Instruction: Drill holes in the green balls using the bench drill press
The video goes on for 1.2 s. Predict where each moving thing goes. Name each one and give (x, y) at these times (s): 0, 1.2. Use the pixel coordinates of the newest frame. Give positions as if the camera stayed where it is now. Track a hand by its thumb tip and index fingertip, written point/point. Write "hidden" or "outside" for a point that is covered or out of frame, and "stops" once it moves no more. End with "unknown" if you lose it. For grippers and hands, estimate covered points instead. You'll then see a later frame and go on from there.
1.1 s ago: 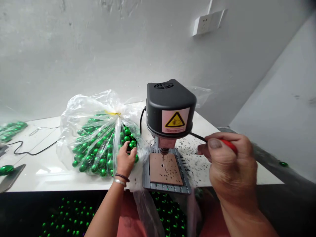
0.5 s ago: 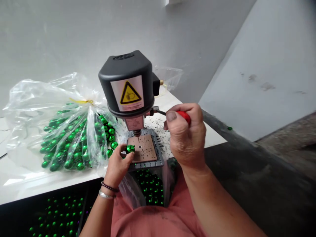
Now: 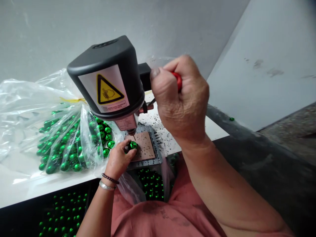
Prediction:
drill press lever with red knob: (174, 82) (172, 131)
left hand: (134, 149)/(132, 141) (139, 148)/(138, 144)
right hand: (157, 70)/(163, 89) (162, 126)/(156, 129)

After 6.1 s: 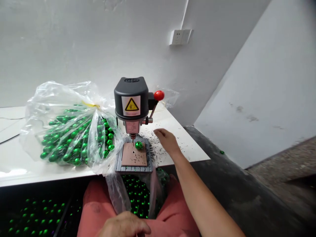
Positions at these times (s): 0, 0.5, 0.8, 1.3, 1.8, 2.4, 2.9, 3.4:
shiny green ball: (139, 145) (132, 147) (131, 189) outside hidden outside (120, 214) (120, 208)
shiny green ball: hidden hidden (128, 224) outside outside outside (118, 236) (116, 226)
right hand: (155, 130)/(155, 131) (139, 150)/(137, 144) (144, 191)/(144, 173) outside/(129, 213) outside/(131, 229) (137, 229)/(127, 217) (135, 223)/(135, 198) (142, 203)/(139, 189)

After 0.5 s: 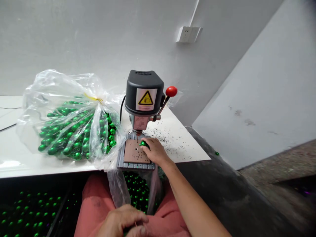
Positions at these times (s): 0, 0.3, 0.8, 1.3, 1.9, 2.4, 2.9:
shiny green ball: (143, 144) (146, 187) outside hidden outside (131, 212) (132, 206)
shiny green ball: hidden (132, 221) outside outside outside (122, 233) (118, 221)
left hand: (145, 228)/(150, 227) (137, 192)/(142, 185) (128, 230)/(145, 228) (132, 234)/outside (132, 222)/(141, 211) (138, 220)/(137, 194) (123, 198)/(127, 195)
right hand: (142, 147)/(140, 141) (148, 188)/(149, 170) outside/(135, 210) outside/(140, 227) (142, 226)/(135, 215) (140, 219)/(139, 195) (146, 200)/(142, 186)

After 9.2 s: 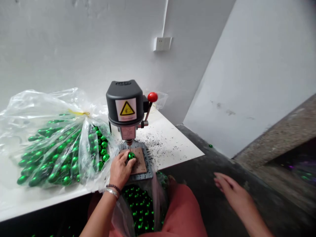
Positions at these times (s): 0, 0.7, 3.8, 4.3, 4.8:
right hand: (217, 172)/(213, 174) (151, 98)/(149, 104) (143, 99)/(150, 106) (150, 96)/(150, 107) (159, 69)/(157, 88)

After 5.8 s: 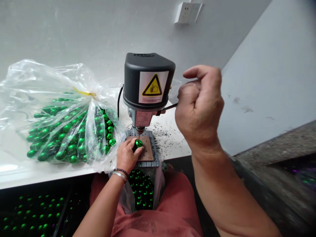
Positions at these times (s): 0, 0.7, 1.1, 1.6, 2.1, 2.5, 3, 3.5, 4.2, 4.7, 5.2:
shiny green ball: (139, 144) (139, 144) (139, 144) (139, 144) (139, 144) (139, 145) (138, 163) hidden hidden hidden hidden
drill press lever with red knob: (197, 93) (192, 126) (190, 128) (186, 134) (172, 143) (195, 97) (192, 86) (193, 89) (192, 91) (190, 95) (193, 96)
left hand: (141, 147)/(137, 139) (141, 147)/(138, 140) (142, 147)/(138, 140) (141, 147)/(138, 140) (141, 147)/(138, 140) (141, 149)/(138, 141) (142, 169)/(137, 155) (119, 142)/(121, 136) (116, 135)/(115, 129) (116, 135)/(112, 132) (115, 133)/(120, 131)
right hand: (195, 86)/(184, 78) (179, 121)/(189, 106) (179, 125)/(188, 110) (174, 131)/(184, 117) (168, 139)/(171, 131) (190, 95)/(186, 81) (190, 78)/(180, 74) (190, 80)/(180, 74) (193, 83)/(182, 78) (191, 87)/(183, 81) (192, 89)/(183, 83)

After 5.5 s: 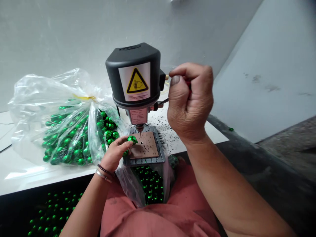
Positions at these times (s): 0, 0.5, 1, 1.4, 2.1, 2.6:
shiny green ball: (132, 140) (139, 140) (143, 141) stops
drill press lever with red knob: (188, 86) (188, 88) (189, 92) (193, 119) (180, 129) (188, 102)
left hand: (133, 141)/(132, 138) (141, 143)/(139, 137) (144, 144)/(142, 135) (144, 145)/(144, 138) stops
right hand: (180, 82)/(169, 76) (178, 82)/(170, 77) (179, 86)/(169, 79) (177, 107)/(166, 96) (172, 123)/(172, 106) (179, 93)/(168, 81)

